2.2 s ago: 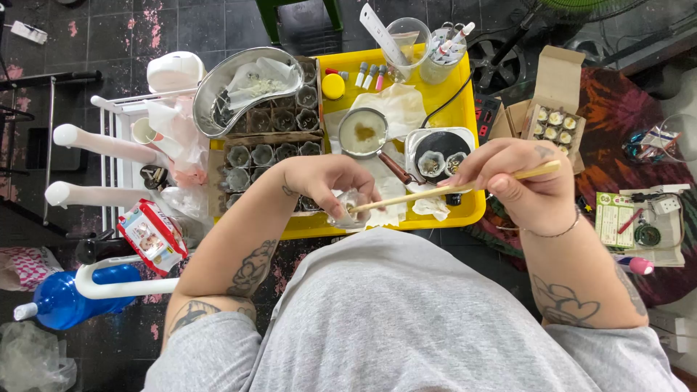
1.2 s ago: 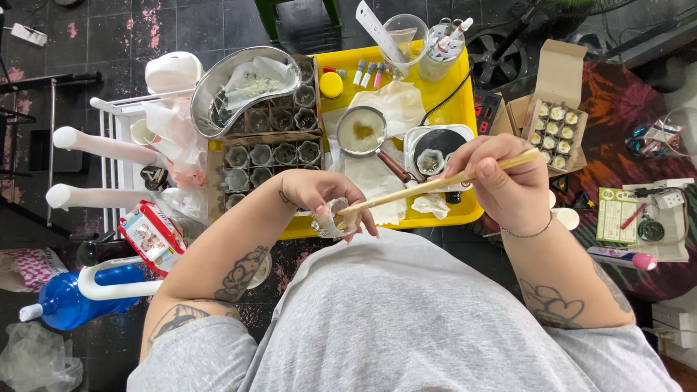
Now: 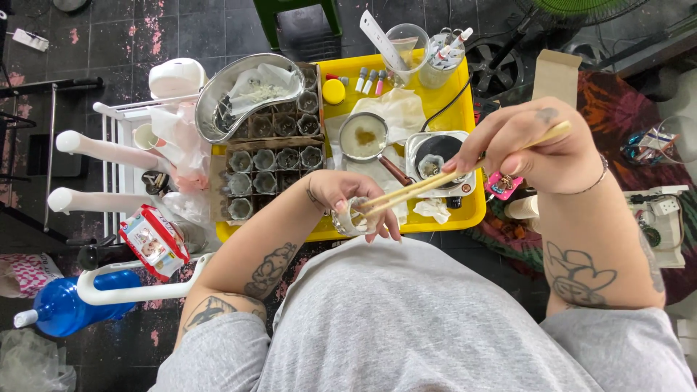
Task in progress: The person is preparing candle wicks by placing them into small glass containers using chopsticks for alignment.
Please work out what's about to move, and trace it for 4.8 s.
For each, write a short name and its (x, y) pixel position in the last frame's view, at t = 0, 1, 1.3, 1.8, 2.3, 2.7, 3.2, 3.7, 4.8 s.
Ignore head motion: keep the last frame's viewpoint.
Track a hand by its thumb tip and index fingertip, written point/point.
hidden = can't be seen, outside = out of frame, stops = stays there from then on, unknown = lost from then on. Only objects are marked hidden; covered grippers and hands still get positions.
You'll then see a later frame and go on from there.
wooden chopsticks: (463, 171) (464, 216) (458, 223) (451, 225) (449, 224) (464, 213) (478, 220) (459, 216) (467, 201)
small faceted glass with wick: (355, 216) (363, 160) (357, 154) (356, 148) (355, 151) (354, 152) (356, 152) (358, 151) (361, 146)
left hand: (339, 211)/(371, 231) (373, 183)/(356, 147) (369, 171)/(348, 149) (367, 160)/(339, 148) (359, 162)/(340, 151) (362, 162)/(341, 153) (358, 161)/(343, 152) (364, 169)/(348, 155) (371, 166)/(348, 142)
right hand: (510, 160)/(498, 174) (474, 250)/(481, 236) (475, 257)/(479, 245) (478, 258)/(481, 244) (490, 255)/(488, 240) (508, 242)/(501, 226) (530, 248)/(515, 229) (496, 238)/(494, 225) (497, 228)/(495, 220)

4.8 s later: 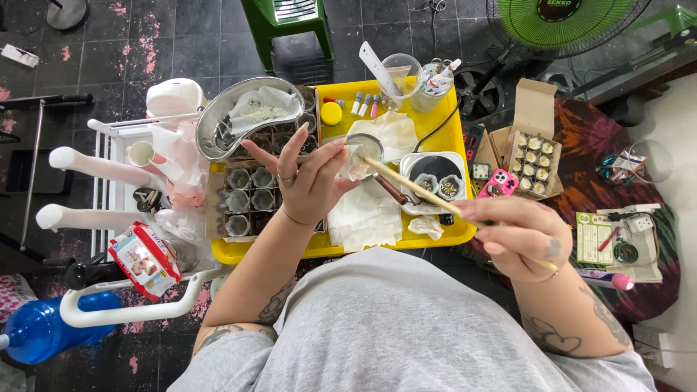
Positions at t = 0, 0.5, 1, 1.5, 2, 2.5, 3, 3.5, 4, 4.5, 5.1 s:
wooden chopsticks: (457, 212) (452, 205) (446, 200) (476, 192) (464, 194) (433, 168) (417, 167) (421, 157) (412, 161) (409, 163) (397, 171)
small faceted glass with wick: (356, 161) (355, 164) (355, 173) (356, 185) (361, 184) (358, 157) (365, 161) (365, 157) (361, 158) stops
left hand: (365, 180)/(343, 157) (368, 177)/(342, 159) (375, 183)/(344, 168) (370, 203)/(354, 178) (368, 202)/(360, 177) (355, 178)/(353, 145) (351, 173)/(360, 152) (350, 165)/(367, 147) (343, 171)/(360, 150) (340, 171)/(359, 148) (337, 170)/(355, 150)
right hand: (486, 237)/(484, 230) (484, 227)/(481, 220) (479, 214)/(475, 212) (522, 205)/(510, 204) (500, 206)/(493, 206) (453, 171)/(449, 175) (431, 166)/(426, 166) (442, 148)/(430, 151) (424, 155)/(416, 153) (423, 157)/(419, 144) (408, 166)/(403, 154)

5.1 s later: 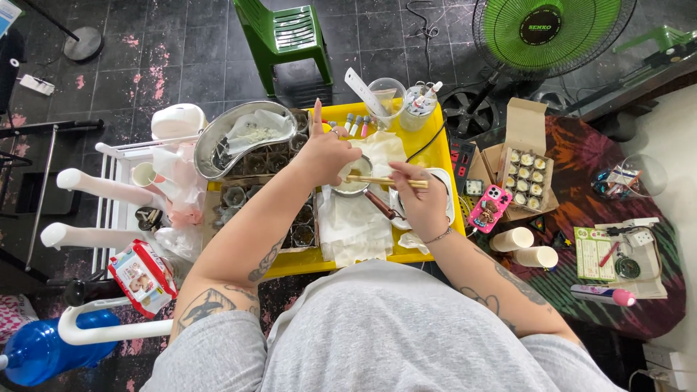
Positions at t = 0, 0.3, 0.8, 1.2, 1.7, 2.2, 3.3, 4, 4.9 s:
wooden chopsticks: (388, 181) (392, 175) (387, 185) (382, 189) (380, 192) (383, 189) (501, 206) (518, 209) (405, 237)
small faceted glass with wick: (350, 170) (347, 172) (320, 183) (268, 204) (270, 216) (274, 218) (268, 214) stops
small faceted glass with wick: (422, 195) (422, 195) (422, 195) (422, 195) (422, 195) (422, 195) (422, 195) (427, 189) (342, 231)
left hand: (331, 181)/(348, 161) (335, 185)/(343, 163) (327, 201)/(325, 173) (284, 214)/(270, 198) (285, 224)/(268, 210) (288, 225)/(264, 212) (417, 223)/(409, 190) (423, 211)/(415, 188) (361, 242)/(353, 222)
right hand: (398, 176)/(393, 165) (402, 169)/(400, 160) (399, 184)/(395, 174) (393, 187)/(390, 179) (393, 188)/(389, 179) (395, 186)/(392, 177) (528, 195)/(524, 187) (555, 199)/(549, 190) (410, 256)/(396, 241)

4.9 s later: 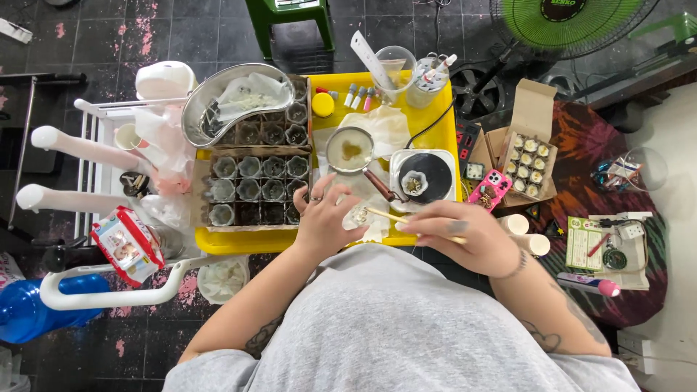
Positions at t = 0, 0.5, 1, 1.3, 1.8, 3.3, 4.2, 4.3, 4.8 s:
wooden chopsticks: (416, 224) (388, 214) (385, 211) (379, 212) (380, 223) (404, 233) stops
small faceted glass with wick: (356, 217) (354, 218) (350, 218) (343, 216) (338, 214) (344, 218) stops
left hand: (365, 226)/(357, 205) (360, 231)/(356, 206) (354, 232)/(352, 210) (341, 230)/(346, 207) (337, 230)/(344, 209) (340, 230)/(351, 211) stops
right hand: (420, 245)/(406, 228) (394, 227)/(384, 219) (392, 221)/(381, 214) (388, 223)/(380, 214) (387, 233)/(383, 226) (432, 235)/(425, 231) (427, 239)/(421, 235) stops

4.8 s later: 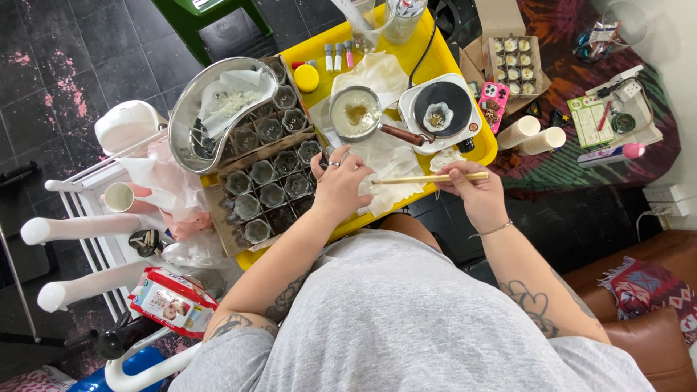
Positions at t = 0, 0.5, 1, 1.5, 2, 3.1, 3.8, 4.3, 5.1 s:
wooden chopsticks: (429, 179) (417, 186) (418, 186) (413, 190) (413, 184) (412, 183) (406, 187) (422, 179) (432, 174)
right hand: (454, 170)/(445, 170) (427, 190)/(423, 185) (424, 183)/(421, 179) (417, 192)/(413, 184) (417, 182)/(414, 178) (418, 183)/(417, 178) (408, 190)/(405, 182) (430, 174)/(426, 167) (449, 162)/(442, 153)

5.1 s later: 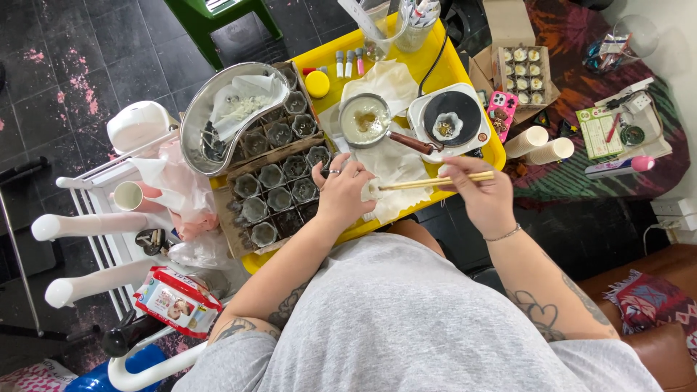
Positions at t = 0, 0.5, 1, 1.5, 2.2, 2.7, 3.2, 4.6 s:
wooden chopsticks: (436, 182) (446, 182) (445, 204) (474, 189) (465, 183) (477, 161) (479, 179) (506, 182)
small faceted glass with wick: (370, 191) (373, 187) (374, 176) (384, 159) (379, 158) (376, 155) (379, 157) (386, 174)
left hand: (373, 204)/(372, 182) (378, 196)/(377, 177) (390, 180)/(370, 170) (397, 169)/(369, 161) (395, 165)/(364, 158) (388, 159)/(363, 152) (392, 159)/(365, 153) (402, 189)/(392, 157)
right hand: (453, 171)/(446, 161) (464, 179)/(459, 169) (449, 234)/(440, 222) (484, 209)/(477, 204) (476, 208)/(467, 193) (495, 161)/(486, 152) (496, 185)/(493, 176) (510, 202)/(504, 186)

